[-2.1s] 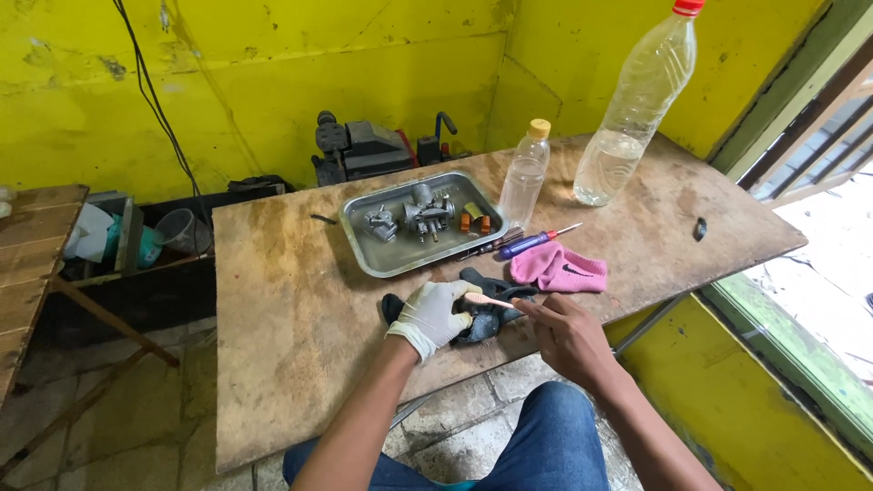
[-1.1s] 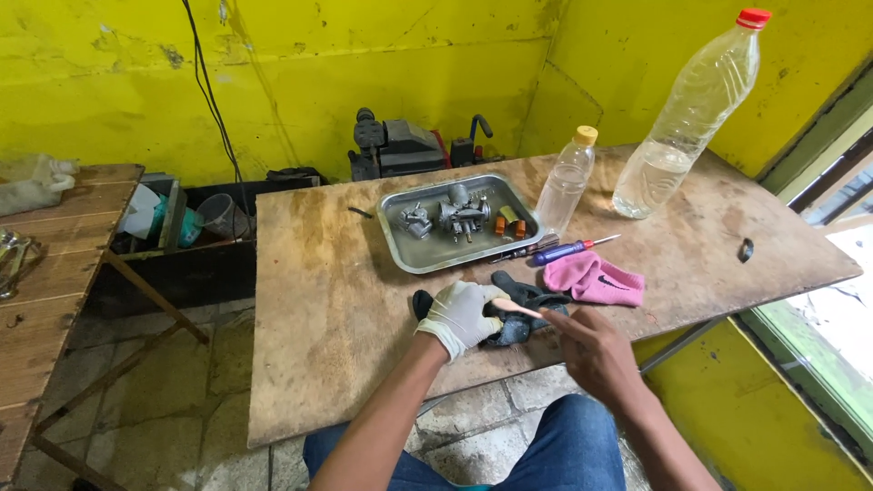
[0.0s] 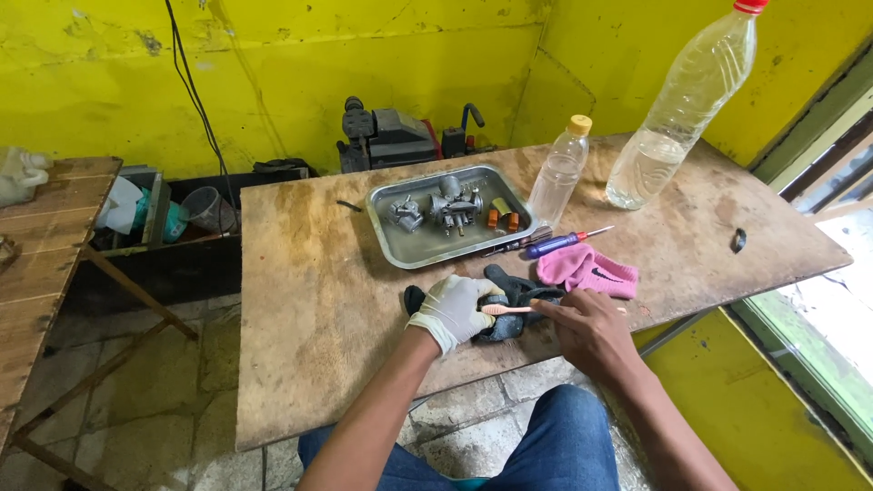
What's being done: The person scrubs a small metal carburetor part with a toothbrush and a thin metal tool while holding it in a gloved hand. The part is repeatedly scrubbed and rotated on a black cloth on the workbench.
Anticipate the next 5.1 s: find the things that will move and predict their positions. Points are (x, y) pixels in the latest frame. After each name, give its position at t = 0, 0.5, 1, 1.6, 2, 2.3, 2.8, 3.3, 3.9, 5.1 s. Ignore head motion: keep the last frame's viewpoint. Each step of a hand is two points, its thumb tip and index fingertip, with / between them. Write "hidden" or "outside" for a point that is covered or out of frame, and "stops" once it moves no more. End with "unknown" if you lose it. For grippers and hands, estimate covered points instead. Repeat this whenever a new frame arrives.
pink toothbrush: (524, 310) (524, 294) (519, 286) (527, 279) (533, 273) (520, 283) (533, 284) (511, 283) (512, 286) (532, 267)
right hand: (559, 316)/(536, 310) (562, 307)/(532, 299) (552, 307)/(529, 291) (566, 298)/(539, 285) (574, 292)/(547, 281) (559, 298)/(531, 285) (566, 306)/(544, 288) (550, 299)/(519, 287) (546, 303)/(520, 289) (560, 292)/(552, 273)

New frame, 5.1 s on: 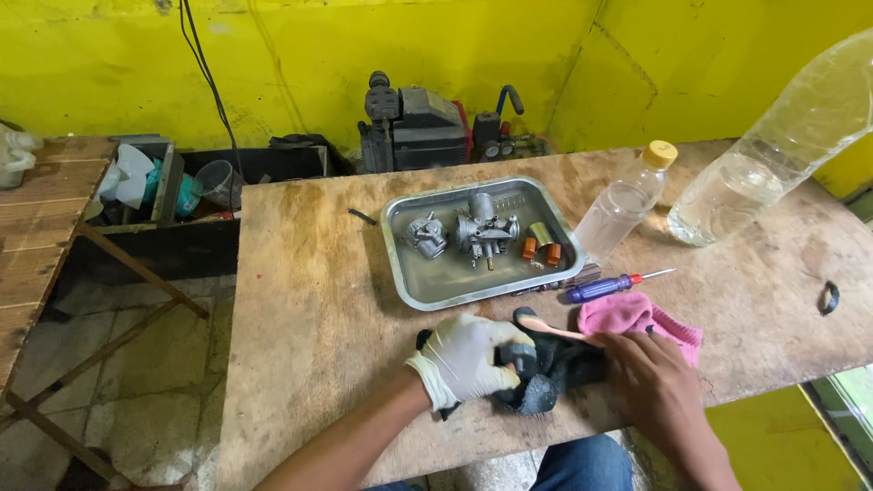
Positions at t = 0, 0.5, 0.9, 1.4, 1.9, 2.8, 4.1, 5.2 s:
pink toothbrush: (576, 336) (551, 323) (556, 312) stops
pink sock: (638, 318) (638, 318) (623, 315) (730, 278) (691, 289) stops
thin brass metal tool: hidden hidden hidden (634, 333) (619, 324) (568, 356) stops
right hand: (604, 357)/(596, 334) (618, 331)/(603, 311) (638, 344)/(641, 310) (743, 308)/(755, 299) (649, 329)/(649, 332) (538, 356)/(530, 351) (534, 355)/(527, 355) (533, 359)/(525, 360)

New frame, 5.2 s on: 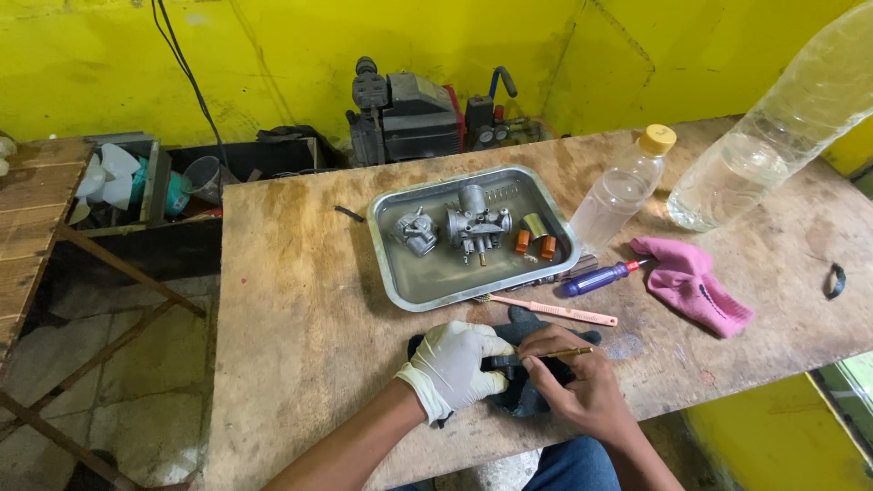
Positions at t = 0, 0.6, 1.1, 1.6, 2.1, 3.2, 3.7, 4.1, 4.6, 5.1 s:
thin brass metal tool: (561, 353) (553, 356) (553, 355) (552, 355) (561, 377) (562, 381) (555, 386) stops

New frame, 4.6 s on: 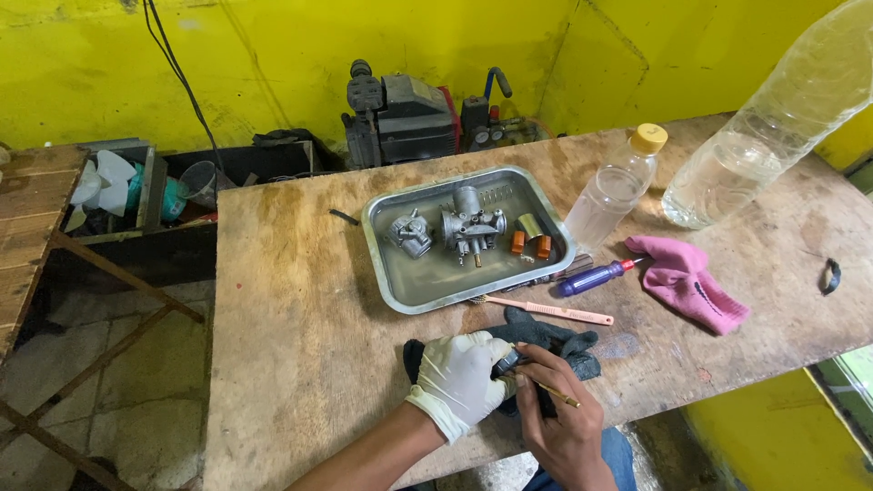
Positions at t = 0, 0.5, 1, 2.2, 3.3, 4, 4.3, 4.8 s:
thin brass metal tool: (550, 390) (550, 389) (557, 384) (553, 389) (565, 375) (568, 370) (562, 365) (560, 368)
left hand: (510, 378)/(512, 350) (505, 378)/(512, 352) (512, 379)/(509, 344) (516, 377)/(512, 352) (498, 383)/(523, 326) (508, 390)/(521, 340) stops
right hand: (521, 377)/(516, 369) (519, 377)/(515, 370) (525, 371)/(521, 363) (522, 377)/(517, 369) (533, 367)/(526, 356) (535, 365)/(521, 365) (530, 363)/(519, 367) (525, 370)/(514, 368)

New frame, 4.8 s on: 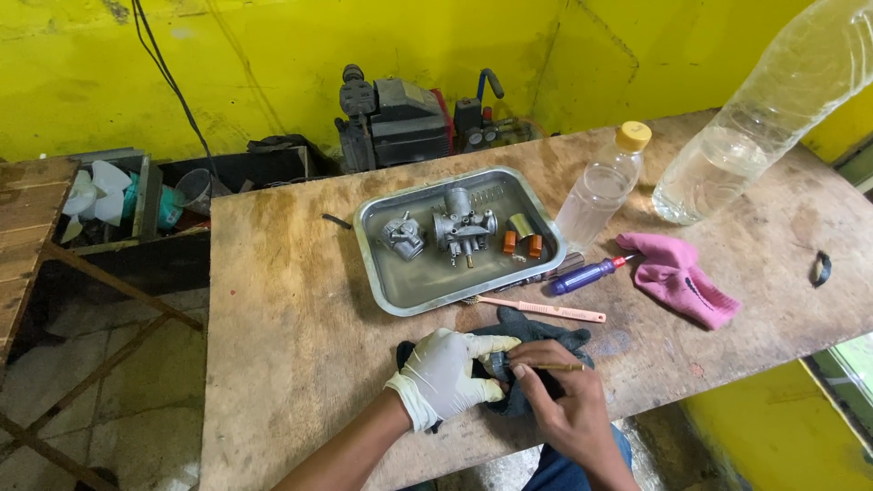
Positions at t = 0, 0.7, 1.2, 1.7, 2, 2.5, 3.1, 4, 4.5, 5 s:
thin brass metal tool: (551, 366) (555, 391) (545, 380) (546, 377) (553, 371) (558, 372) (559, 372) (555, 376) (597, 370) (574, 384)
left hand: (498, 391)/(515, 342) (512, 376)/(505, 351) (511, 375)/(506, 345) (507, 375)/(504, 346) (514, 377)/(504, 350) stops
right hand: (517, 369)/(507, 367) (518, 375)/(519, 366) (518, 366)/(514, 360) (518, 363)/(515, 358) (524, 361)/(520, 355) (525, 361)/(520, 358) (526, 362)/(522, 358) (522, 366)/(518, 363) (555, 360)/(543, 355) (539, 371)/(534, 366)

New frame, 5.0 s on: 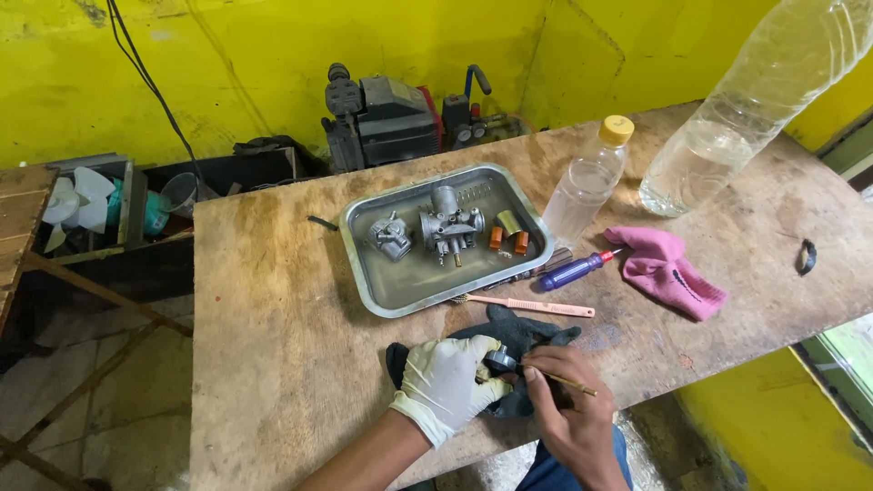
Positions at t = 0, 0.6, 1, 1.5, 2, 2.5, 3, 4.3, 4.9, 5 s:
pink toothbrush: (529, 304) (529, 304) (526, 304) (518, 308) (533, 312) (543, 326) (522, 343) (544, 331) (519, 342) (531, 334)
small round metal carburetor part: (501, 360) (500, 359) (497, 364) (482, 365) stops
thin brass metal tool: (563, 381) (575, 376) (539, 357) (498, 336) (506, 346) (507, 350) (504, 361) (514, 347) stops
left hand: (509, 379)/(494, 352) (510, 378)/(495, 355) (508, 384)/(495, 353) (493, 374)/(489, 345) (499, 378)/(490, 329) (499, 379)/(488, 326) (501, 376)/(490, 339) (503, 377)/(493, 342) (504, 377)/(486, 344) (504, 377)/(485, 340)
right hand: (528, 369)/(523, 364) (541, 365)/(534, 354) (541, 339)/(521, 316) (532, 320)/(528, 302) (554, 325)/(553, 306) (564, 333)/(556, 325) (559, 342)/(533, 337) (578, 342)/(549, 329) (554, 343)/(519, 335) (562, 342)/(529, 331)

